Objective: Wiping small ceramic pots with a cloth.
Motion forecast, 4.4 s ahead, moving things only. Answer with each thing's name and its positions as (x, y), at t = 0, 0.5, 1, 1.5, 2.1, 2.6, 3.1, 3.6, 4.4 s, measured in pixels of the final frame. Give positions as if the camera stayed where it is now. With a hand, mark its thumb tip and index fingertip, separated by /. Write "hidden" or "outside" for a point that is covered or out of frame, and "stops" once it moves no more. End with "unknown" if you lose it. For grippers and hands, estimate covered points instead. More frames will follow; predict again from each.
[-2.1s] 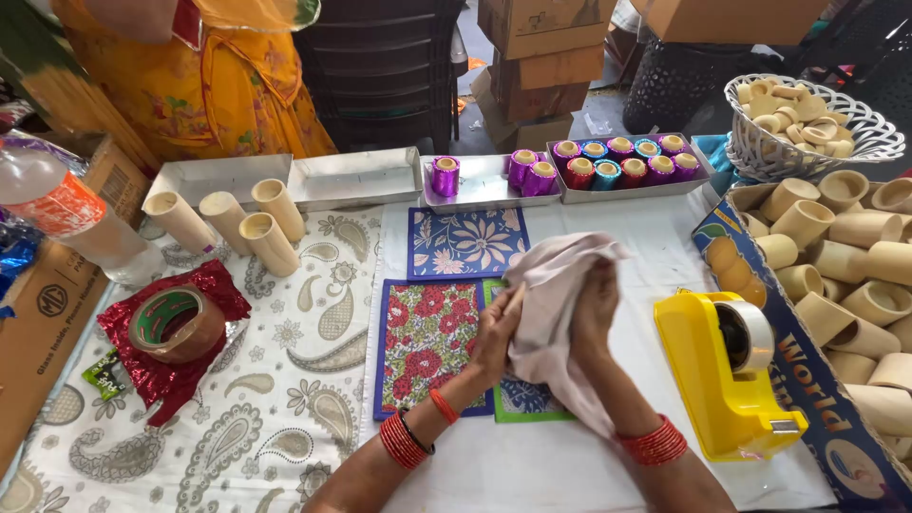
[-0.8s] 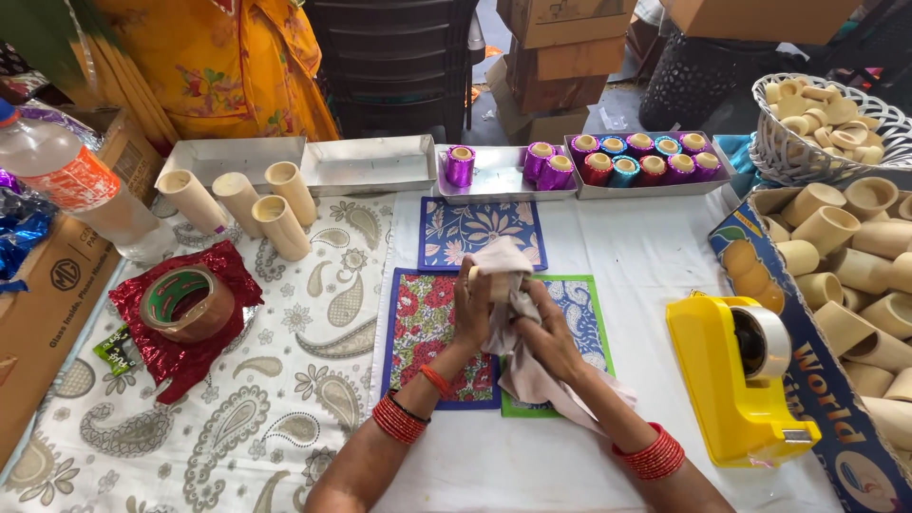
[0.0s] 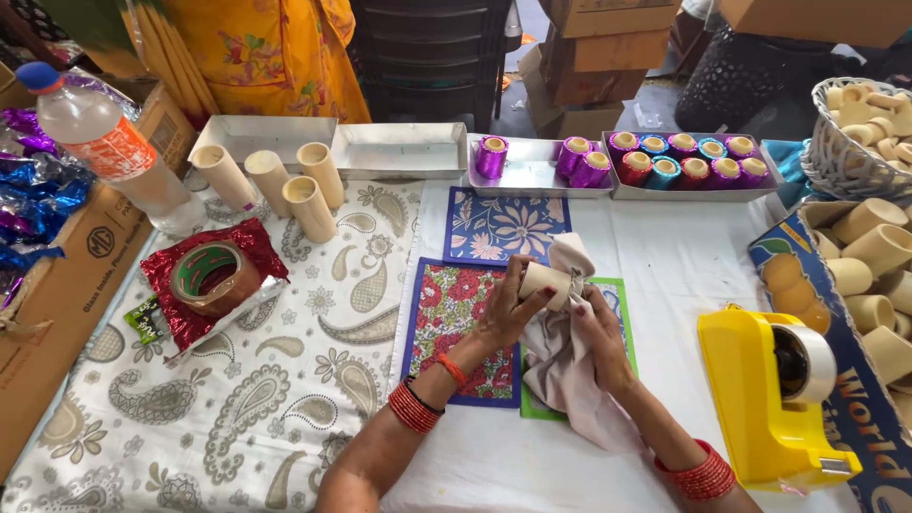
small cream cylindrical pot: (544, 285) (534, 287) (541, 297) (549, 308) (545, 306) (548, 303) (541, 309) (541, 304) (543, 294)
left hand: (551, 289)/(535, 263) (552, 308)/(545, 272) (551, 293)/(551, 291) (537, 286)/(560, 284) (529, 278)/(552, 281) (533, 280)/(552, 275) (529, 295)/(542, 305) (519, 281)/(537, 287) (543, 299)/(531, 271)
right hand: (580, 314)/(563, 294) (563, 321)/(561, 305) (559, 328)/(559, 304) (563, 329)/(566, 307) (562, 335)/(563, 311) (564, 330)/(570, 304) (570, 331)/(566, 312) (557, 338)/(561, 306) (574, 326)/(563, 289)

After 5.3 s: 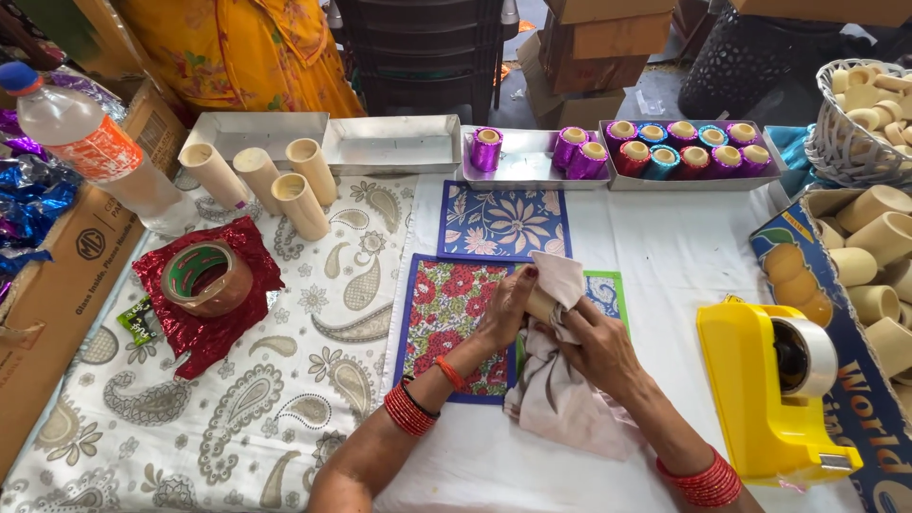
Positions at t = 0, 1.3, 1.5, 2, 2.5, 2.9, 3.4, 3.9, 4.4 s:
pale pink cloth: (561, 363) (570, 363) (568, 362) (567, 364) (576, 361) (573, 370) (575, 367) (575, 366) (578, 373)
small cream cylindrical pot: (542, 302) (548, 290) (550, 287) (546, 298) (550, 286) (565, 294) (561, 293) (559, 288) (570, 295)
left hand: (532, 273)/(546, 282) (532, 271)/(543, 276) (541, 274)/(546, 276) (534, 270)/(538, 283) (543, 272)/(539, 285) (572, 312)/(555, 269) (557, 287)/(551, 278) (552, 282)/(545, 280) (573, 315)/(558, 277)
right hand: (551, 336)/(557, 314) (551, 328)/(561, 297) (559, 321)/(569, 300) (558, 329)/(564, 306) (555, 323)/(573, 283) (570, 324)/(576, 289) stops

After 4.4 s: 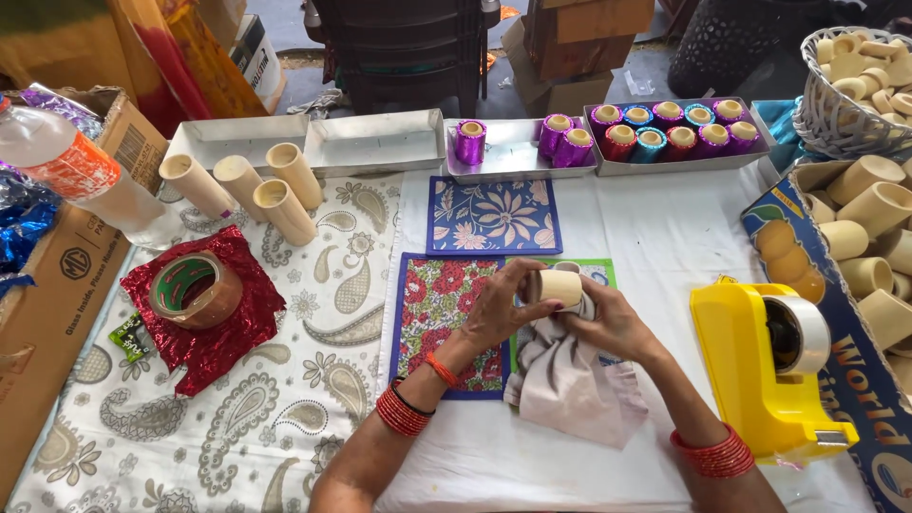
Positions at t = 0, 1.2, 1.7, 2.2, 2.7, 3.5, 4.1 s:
pale pink cloth: (567, 365) (568, 341) (557, 343) (567, 342) (570, 346) (552, 339) (555, 340)
small cream cylindrical pot: (556, 288) (553, 282) (554, 279) (555, 277) (561, 290) (534, 275) hidden
left hand: (560, 307)/(543, 270) (557, 300)/(555, 271) (547, 289)/(543, 251) (545, 286)/(550, 261) (559, 299)/(562, 269) (542, 285)/(543, 261) (542, 288)/(545, 255)
right hand: (560, 317)/(557, 283) (570, 288)/(570, 257) (547, 309)/(546, 268) (574, 285)/(579, 254) (592, 276)/(571, 262) (556, 303)/(559, 263) (559, 300)/(560, 260)

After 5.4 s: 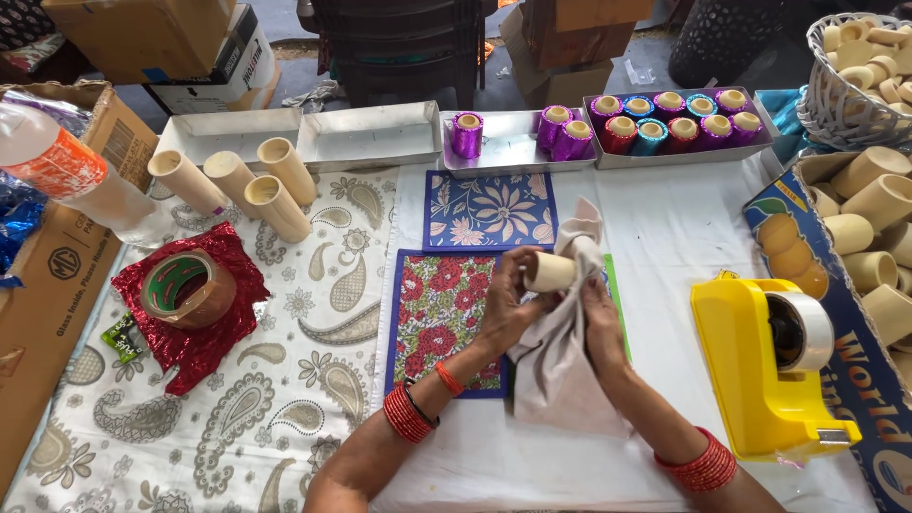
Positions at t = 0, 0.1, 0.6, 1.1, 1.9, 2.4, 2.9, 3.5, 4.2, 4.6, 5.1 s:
pale pink cloth: (564, 335) (581, 335) (565, 336) (583, 341) (563, 338) (583, 338) (583, 328) (570, 337) (575, 340) (559, 334) (569, 333)
small cream cylindrical pot: (550, 272) (571, 292) (547, 275) (575, 300) (541, 273) (567, 294) (523, 255) (544, 278) (559, 278) (543, 273) (554, 272)
left hand: (560, 299)/(539, 250) (571, 320)/(560, 267) (561, 296)/(530, 252) (587, 328)/(567, 277) (557, 291)/(527, 254) (582, 320)/(555, 275) (531, 264)/(509, 235) (544, 282)/(546, 253) (555, 293)/(556, 256) (549, 286)/(552, 261) (546, 279)/(555, 258)
right hand: (590, 284)/(580, 269) (613, 273)/(589, 267) (590, 280)/(576, 265) (601, 280)/(589, 266) (590, 281)/(573, 270) (593, 280)/(585, 263) (623, 268)/(607, 257) (561, 311)/(562, 265) (602, 264)/(562, 273) (564, 305)/(565, 259) (578, 287)/(582, 254)

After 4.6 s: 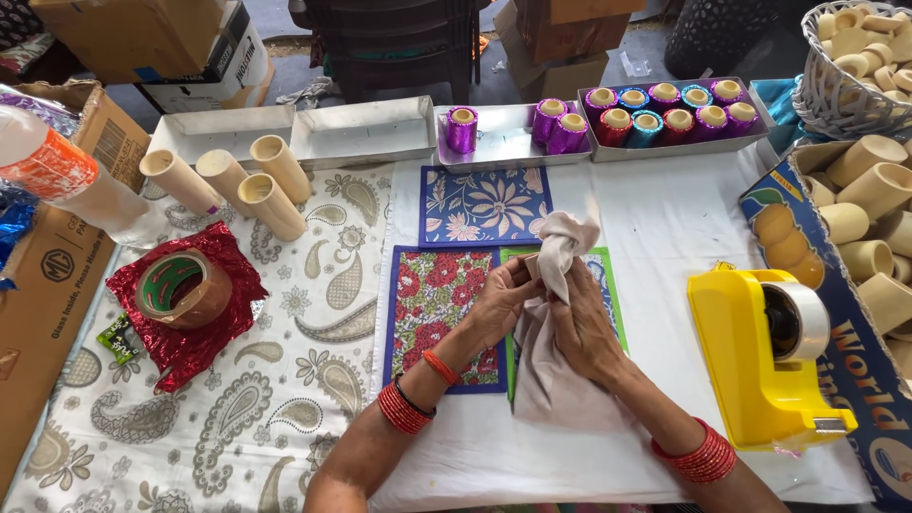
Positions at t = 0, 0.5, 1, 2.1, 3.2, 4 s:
pale pink cloth: (553, 331) (563, 329) (575, 330) (585, 330) (557, 330) (564, 323)
small cream cylindrical pot: (536, 269) (547, 268) (564, 279) (569, 291) (543, 278) (552, 274)
left hand: (542, 282)/(545, 257) (539, 275)/(548, 254) (559, 295)/(564, 264) (566, 307)/(579, 279) (551, 286)/(554, 269) (546, 284)/(557, 262)
right hand: (557, 302)/(558, 255) (571, 283)/(575, 250) (603, 261)/(574, 254) (611, 264)/(582, 252) (559, 299)/(568, 258) (564, 287)/(574, 248)

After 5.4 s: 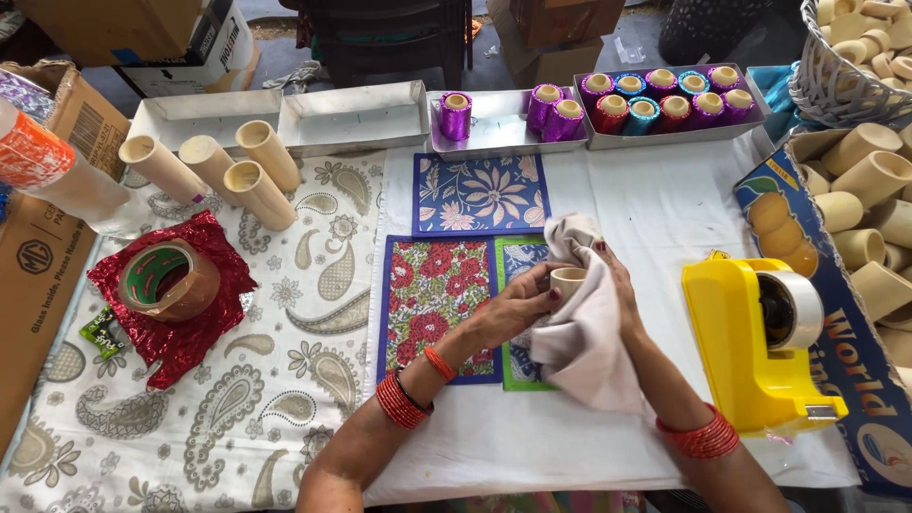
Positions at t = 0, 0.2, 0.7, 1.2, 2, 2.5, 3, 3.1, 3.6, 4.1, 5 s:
pale pink cloth: (587, 321) (574, 315) (592, 317) (568, 312) (571, 314) (558, 316) (569, 328) (569, 342) (552, 335) (575, 323) (569, 318)
small cream cylindrical pot: (569, 282) (557, 270) (562, 281) (550, 265) (550, 264) (543, 261) (515, 252) (511, 251) (511, 266) stops
left hand: (558, 290)/(575, 269) (550, 277)/(560, 256) (559, 291)/(572, 263) (538, 268)/(557, 255) (543, 275)/(560, 252) (540, 268)/(554, 249) (516, 247)/(513, 237) (514, 245)/(511, 235) (518, 257)/(523, 257) (518, 254)/(518, 253) (509, 249)/(513, 251)
right hand: (605, 253)/(583, 248) (598, 254)/(584, 235) (595, 244)/(569, 247) (573, 265)/(587, 226) (586, 255)/(558, 246) (556, 274)/(572, 232) (594, 250)/(596, 243) (575, 267)/(575, 265) (545, 285)/(563, 258) (585, 276)/(595, 252) (576, 278)/(587, 252)

